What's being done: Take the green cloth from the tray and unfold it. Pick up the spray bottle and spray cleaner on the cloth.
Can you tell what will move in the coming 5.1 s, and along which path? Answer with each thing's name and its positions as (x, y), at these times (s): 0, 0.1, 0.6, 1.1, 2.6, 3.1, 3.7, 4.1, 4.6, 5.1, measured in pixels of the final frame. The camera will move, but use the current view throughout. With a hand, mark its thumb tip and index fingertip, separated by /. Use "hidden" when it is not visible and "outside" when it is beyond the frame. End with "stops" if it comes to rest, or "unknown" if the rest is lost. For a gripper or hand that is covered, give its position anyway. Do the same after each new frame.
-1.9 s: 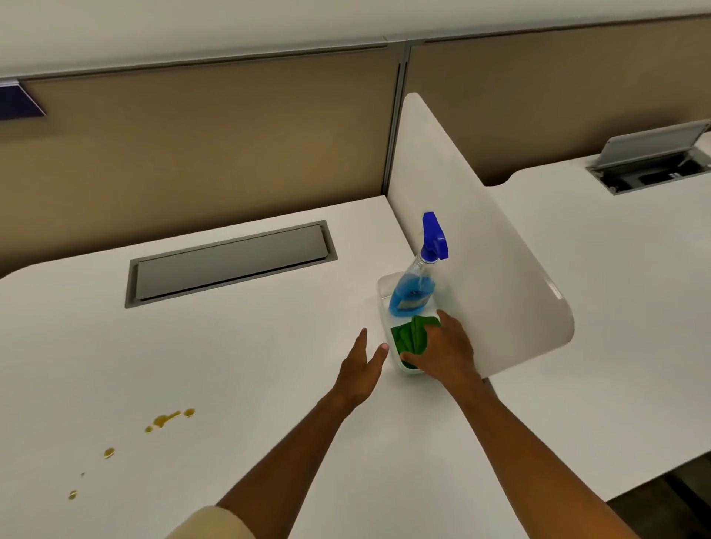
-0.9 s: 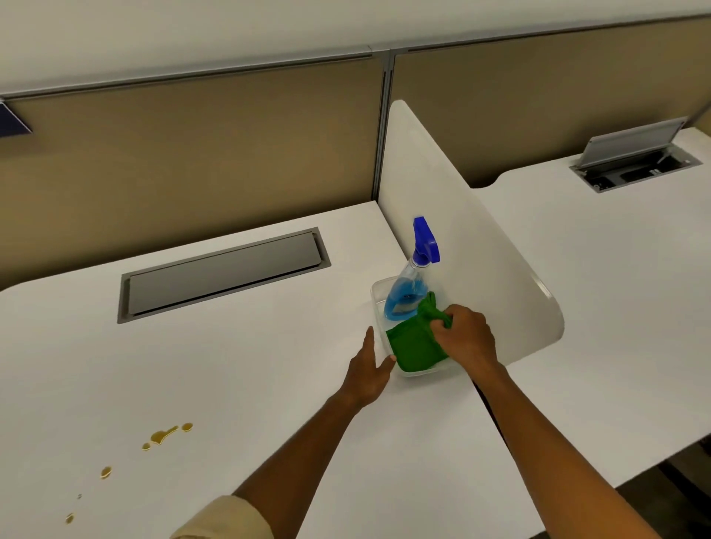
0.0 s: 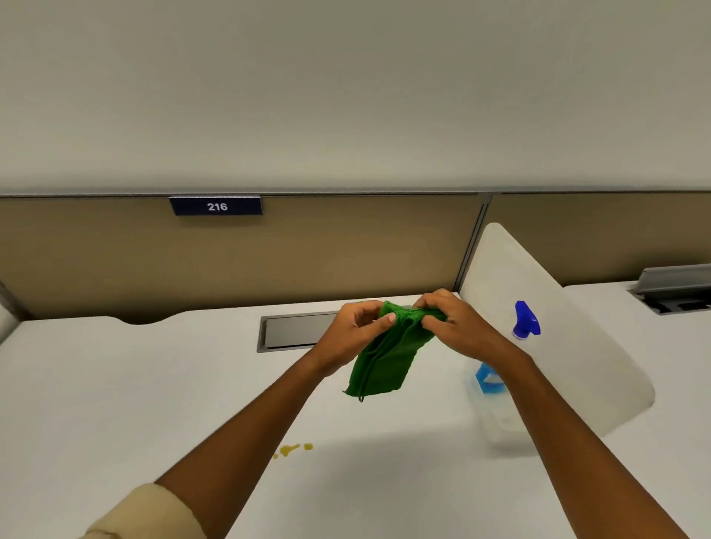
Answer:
green cloth: (389, 351) (365, 349) (279, 357) (282, 355) (374, 322) (452, 298) (441, 289) (444, 276) (427, 276) (401, 257)
left hand: (391, 316)/(399, 315) (369, 311)/(376, 309) (298, 297)/(307, 296) (288, 304)/(294, 300) (385, 250)/(368, 252) (407, 221)/(409, 230) (434, 174)/(433, 187) (434, 195)/(422, 191) (380, 168)/(402, 208) (342, 143)/(373, 186)
right hand: (423, 316)/(412, 317) (402, 313)/(391, 314) (323, 298)/(338, 280) (301, 308)/(304, 302) (441, 320)/(433, 319) (499, 262)/(486, 255) (491, 257)/(466, 248) (497, 289)/(484, 291) (513, 336)/(532, 332) (508, 323)/(518, 337)

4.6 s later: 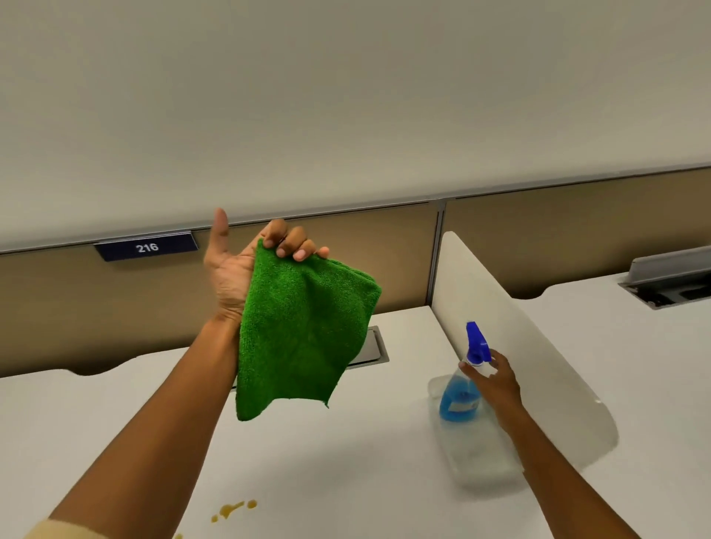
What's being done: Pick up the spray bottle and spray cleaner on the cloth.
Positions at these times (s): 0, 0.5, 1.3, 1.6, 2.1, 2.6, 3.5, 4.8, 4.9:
green cloth: (303, 328) (267, 309) (134, 314) (101, 323) (101, 322) (111, 312) (111, 309) (74, 292) (76, 293)
blue spray bottle: (465, 381) (464, 379) (325, 431) (216, 505) (177, 510) (191, 506) (197, 477) (162, 448) (163, 448)
left hand: (227, 209)/(267, 250) (169, 188)/(224, 231) outside/(61, 211) outside/(25, 221) outside/(31, 224) outside/(40, 215) outside/(34, 206) outside outside
right hand: (461, 363)/(487, 355) (446, 353)/(468, 364) (263, 362)/(312, 327) (102, 467)/(201, 402) (82, 430)/(134, 421) (102, 429)/(151, 417) (106, 399)/(155, 390) (64, 368)/(107, 377) (72, 364)/(113, 379)

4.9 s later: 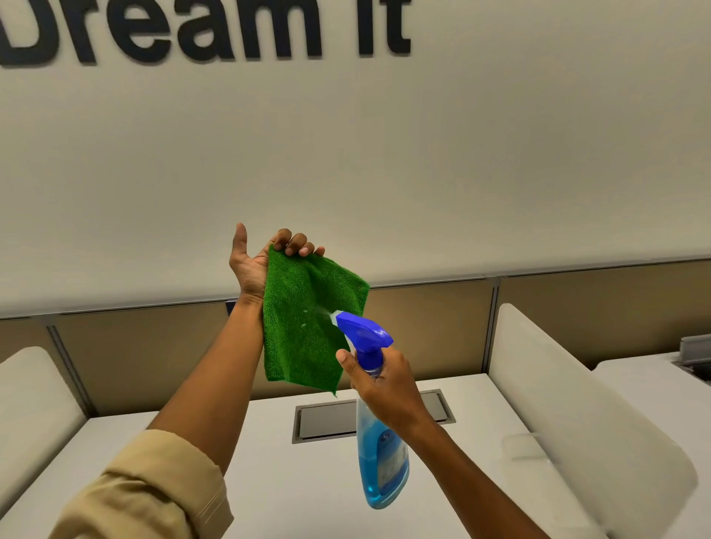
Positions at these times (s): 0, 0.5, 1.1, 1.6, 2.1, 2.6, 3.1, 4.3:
green cloth: (310, 319) (316, 322) (318, 327) (316, 325) (322, 320) (335, 320) (350, 330) (453, 404)
blue spray bottle: (378, 416) (413, 424) (401, 401) (385, 417) (408, 442) (438, 404) (447, 404) (570, 529)
left hand: (249, 224)/(277, 251) (262, 224)/(288, 253) (277, 227)/(297, 258) (277, 227)/(297, 257) (278, 223)/(299, 252) (298, 222)/(314, 251) (326, 236)/(334, 262) (431, 306)/(440, 333)
right hand: (339, 353)/(351, 367) (373, 364)/(383, 371) (363, 342)/(372, 350) (341, 360)/(351, 373) (366, 386)/(376, 390) (404, 348)/(411, 356) (415, 343)/(423, 348) (540, 478)/(555, 477)

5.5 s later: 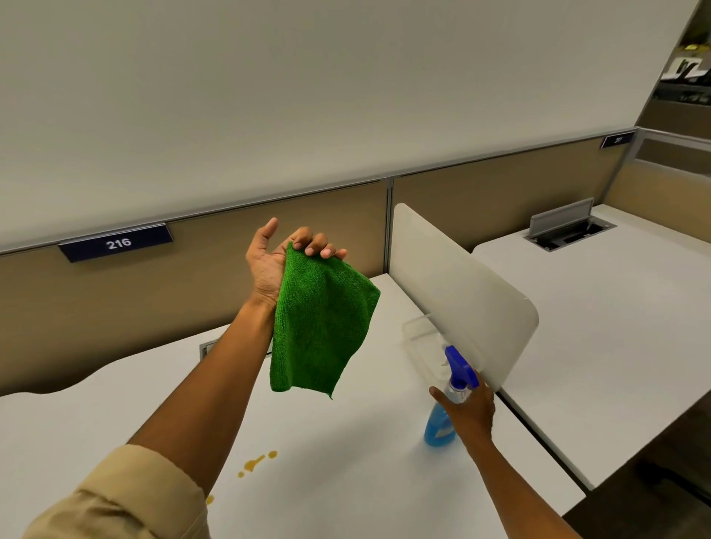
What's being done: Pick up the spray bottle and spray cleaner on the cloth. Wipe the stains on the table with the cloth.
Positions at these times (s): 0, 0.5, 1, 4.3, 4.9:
green cloth: (319, 318) (255, 331) (174, 333) (309, 450) (326, 458)
left hand: (283, 221)/(297, 250) (208, 229)/(226, 259) (87, 228)/(113, 259) (161, 468)/(161, 439) (156, 488)/(156, 459)
right hand: (427, 390)/(469, 380) (338, 374)/(356, 377) (214, 323)/(216, 314) (291, 433)/(309, 407) (299, 453)/(321, 422)

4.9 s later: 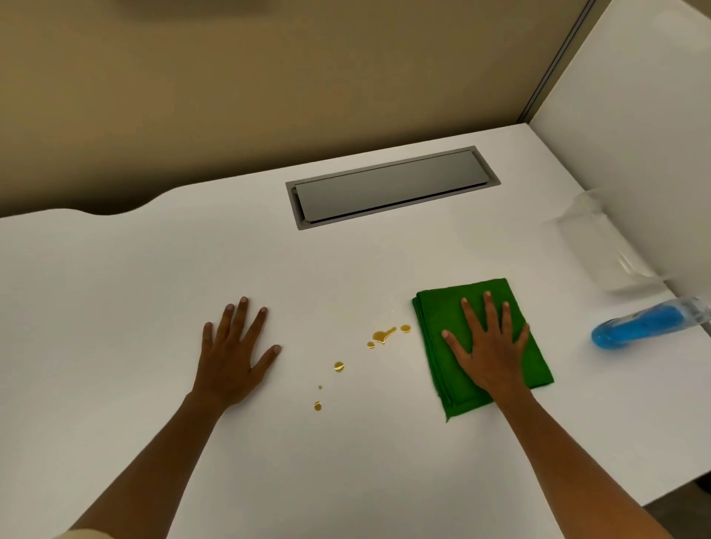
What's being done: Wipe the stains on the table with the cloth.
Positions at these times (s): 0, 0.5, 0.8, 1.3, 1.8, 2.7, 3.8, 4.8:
green cloth: (480, 345) (431, 324) (320, 364) (325, 380) (493, 339) (314, 420) (369, 319) (437, 371)
left hand: (276, 347)/(263, 313) (248, 338)/(247, 305) (236, 330)/(238, 300) (249, 335)/(242, 301) (264, 339)/(248, 300) (261, 338)/(247, 299) (247, 344)/(240, 307) (240, 364)/(223, 324)
right hand: (446, 333)/(467, 302) (392, 318)/(404, 284) (277, 377)/(283, 331) (282, 392)/(289, 345) (451, 323)/(474, 295) (265, 429)/(279, 375) (324, 311)/(346, 276) (393, 363)/(414, 325)

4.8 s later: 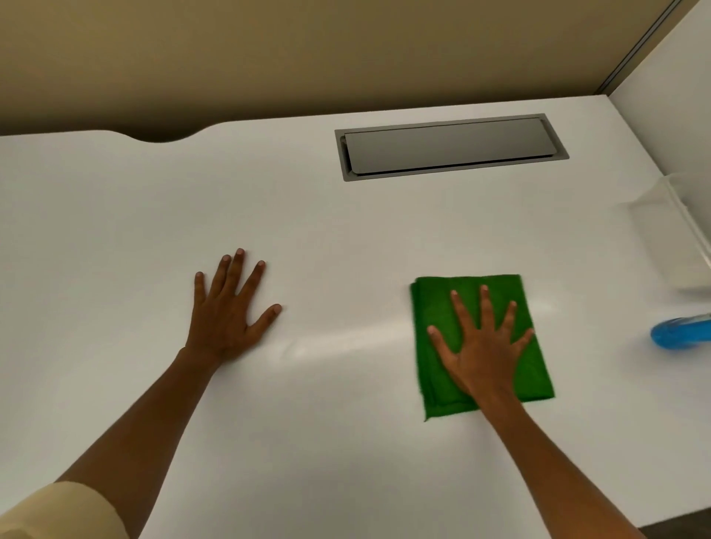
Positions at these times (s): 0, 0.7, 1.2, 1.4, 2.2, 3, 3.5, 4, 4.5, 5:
green cloth: (479, 343) (477, 287) (338, 317) (327, 344) (489, 329) (370, 303) (352, 331) (355, 347) (356, 329) (387, 264)
left hand: (274, 307)/(260, 265) (272, 304)/(258, 264) (251, 294)/(248, 260) (250, 293)/(248, 260) (259, 294)/(252, 261) (259, 295)/(251, 261) (264, 300)/(256, 267) (301, 283)/(290, 301) (307, 306)/(295, 309) (302, 213)/(321, 225)
right hand: (432, 329)/(458, 293) (433, 267)/(462, 243) (291, 314)/(313, 271) (278, 344)/(298, 296) (446, 307)/(478, 282) (317, 296)/(359, 252) (297, 335)/(332, 282) (299, 401)/(339, 320) (332, 415)/(340, 373) (431, 262)/(425, 247)

